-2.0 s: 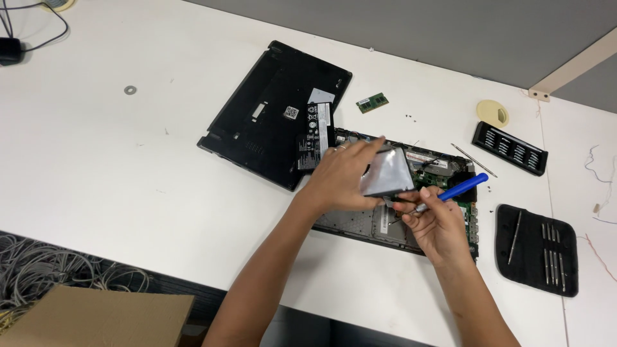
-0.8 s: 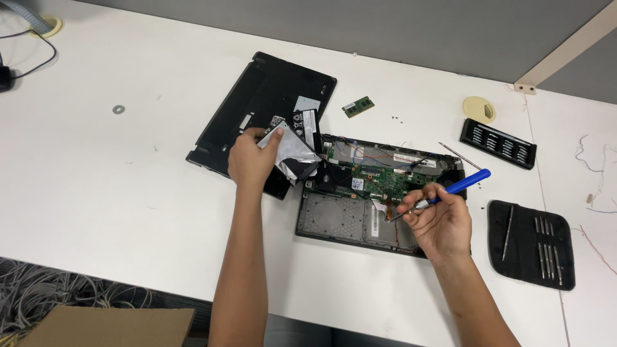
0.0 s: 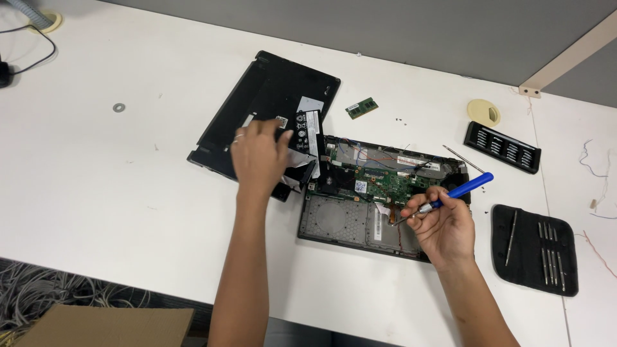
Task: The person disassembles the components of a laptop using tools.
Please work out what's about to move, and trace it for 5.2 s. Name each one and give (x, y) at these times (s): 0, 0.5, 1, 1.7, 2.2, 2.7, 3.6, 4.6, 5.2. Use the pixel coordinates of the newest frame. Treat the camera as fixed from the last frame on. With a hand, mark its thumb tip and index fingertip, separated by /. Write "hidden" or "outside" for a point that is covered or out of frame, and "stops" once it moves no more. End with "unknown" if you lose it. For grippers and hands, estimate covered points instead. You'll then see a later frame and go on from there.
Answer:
silver foil-covered hard drive: (295, 168) (266, 160) (259, 206) (280, 220) stops
black laptop battery with white label: (306, 137) (307, 139) (305, 190) (300, 193) (290, 182) (294, 175) (343, 194) (411, 205) (399, 260)
blue-handled screwdriver: (447, 198) (450, 197) (450, 197) (451, 196) (447, 195) (445, 194) (419, 225) (498, 209) (463, 282)
left hand: (290, 132)/(277, 126) (331, 147)/(322, 137) (312, 161)/(304, 155) (299, 168)/(271, 158) (276, 128)/(261, 151) (282, 112)/(272, 135) (372, 152)/(385, 147) (337, 166)/(339, 164) (341, 162)/(340, 157)
right hand: (443, 193)/(435, 200) (445, 192)/(436, 200) (446, 192)/(437, 200) (446, 191)/(438, 199) (443, 189)/(435, 198) (441, 188)/(432, 197) (392, 206)/(376, 207) (450, 212)/(448, 181) (425, 299)/(436, 271)

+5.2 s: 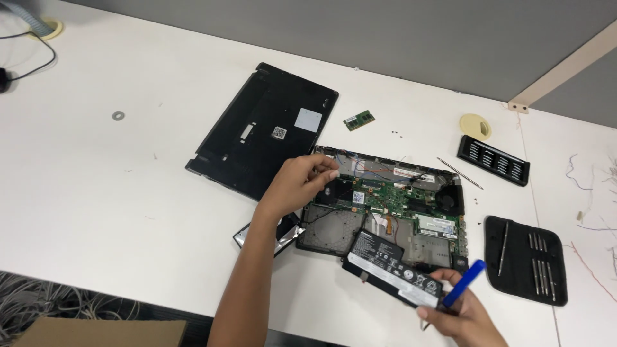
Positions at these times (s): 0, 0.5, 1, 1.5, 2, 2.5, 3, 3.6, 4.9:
black laptop battery with white label: (392, 271) (384, 281) (381, 276) stops
blue-handled screwdriver: (455, 293) (438, 301) (472, 187) (401, 145) (378, 146) (369, 153) (362, 154) (358, 155) (355, 158)
left hand: (336, 175)/(335, 170) (330, 166)/(328, 163) (322, 159)/(321, 157) (313, 158)/(319, 154) (309, 166)/(314, 153) (312, 165)/(316, 155) (310, 162)/(316, 154) (309, 164)/(316, 156) (358, 153)/(365, 136)
right hand: (419, 311)/(429, 282) (419, 306)/(428, 299) (459, 186)/(437, 199) (393, 146)/(384, 154) (360, 157)/(364, 139) (350, 165)/(349, 154) (350, 166)/(347, 157) (347, 167)/(345, 157) (344, 172)/(350, 173)

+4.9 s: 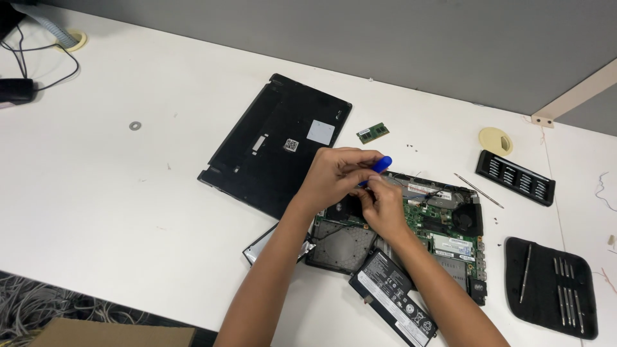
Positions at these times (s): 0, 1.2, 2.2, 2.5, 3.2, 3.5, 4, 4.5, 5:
blue-handled screwdriver: (370, 176) (363, 165) (361, 162) (362, 162) (368, 167) (375, 168) (372, 167) stops
left hand: (373, 172)/(381, 155) (364, 172)/(371, 150) (362, 169)/(369, 145) (364, 173)/(371, 148) (366, 174)/(374, 154) stops
right hand: (358, 189)/(364, 190) (355, 189)/(355, 178) (442, 163)/(429, 166) (442, 167)/(432, 168) (366, 186)/(380, 143) (381, 171)/(388, 139) (375, 160)/(379, 144) (531, 199)/(513, 189) (527, 236)/(499, 215)

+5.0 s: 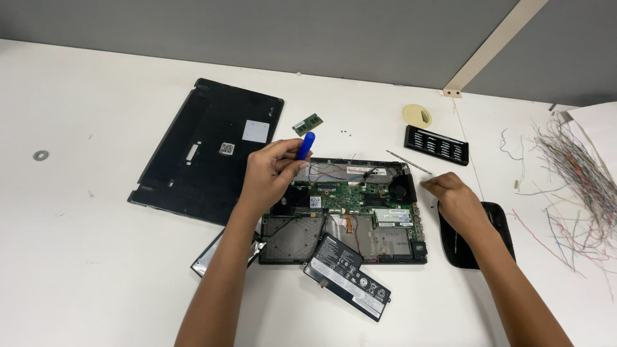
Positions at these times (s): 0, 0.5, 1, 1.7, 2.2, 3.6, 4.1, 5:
right hand: (449, 197)/(425, 182) (435, 212)/(425, 197) (437, 198)/(430, 196) (446, 184)/(438, 177) (450, 179)/(446, 172) (456, 177)/(451, 174) (455, 177)/(450, 174) (427, 166)/(428, 160)

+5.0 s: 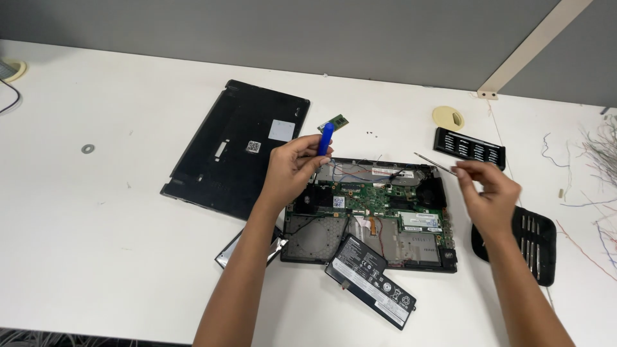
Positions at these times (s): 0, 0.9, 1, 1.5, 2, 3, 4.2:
blue-handled screwdriver: (323, 147) (328, 154) (328, 153) (328, 157) (326, 155) (328, 156) (331, 157)
left hand: (326, 158)/(328, 138) (325, 167)/(332, 150) (322, 168)/(332, 152) (328, 168)/(329, 151) (324, 167)/(334, 156) (326, 170)/(333, 157) (320, 173)/(329, 159)
right hand: (460, 169)/(460, 162) (330, 144)/(325, 123) (334, 145)/(326, 124) (325, 147)/(322, 128) (334, 139)/(330, 123) (331, 146)/(330, 126) (339, 149)/(327, 120)

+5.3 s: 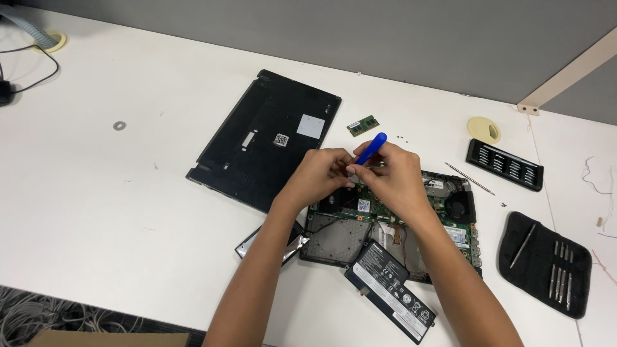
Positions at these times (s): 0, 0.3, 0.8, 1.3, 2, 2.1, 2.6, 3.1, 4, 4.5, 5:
left hand: (351, 182)/(353, 170) (334, 176)/(348, 170) (334, 172)/(346, 169) (333, 199)/(342, 178) (335, 202)/(340, 176) (336, 202)/(342, 175) (351, 175)/(354, 153) (357, 180)/(359, 163) (355, 177)/(361, 164) (358, 175)/(345, 163) (354, 180)/(352, 169)
right hand: (350, 168)/(358, 156) (355, 167)/(361, 154) (362, 164)/(366, 132) (362, 162)/(367, 132) (357, 166)/(359, 149) (359, 169)/(357, 153) (354, 169)/(351, 152) (356, 156)/(366, 127) (363, 153)/(365, 134) (349, 161)/(362, 151) (346, 166)/(354, 153)

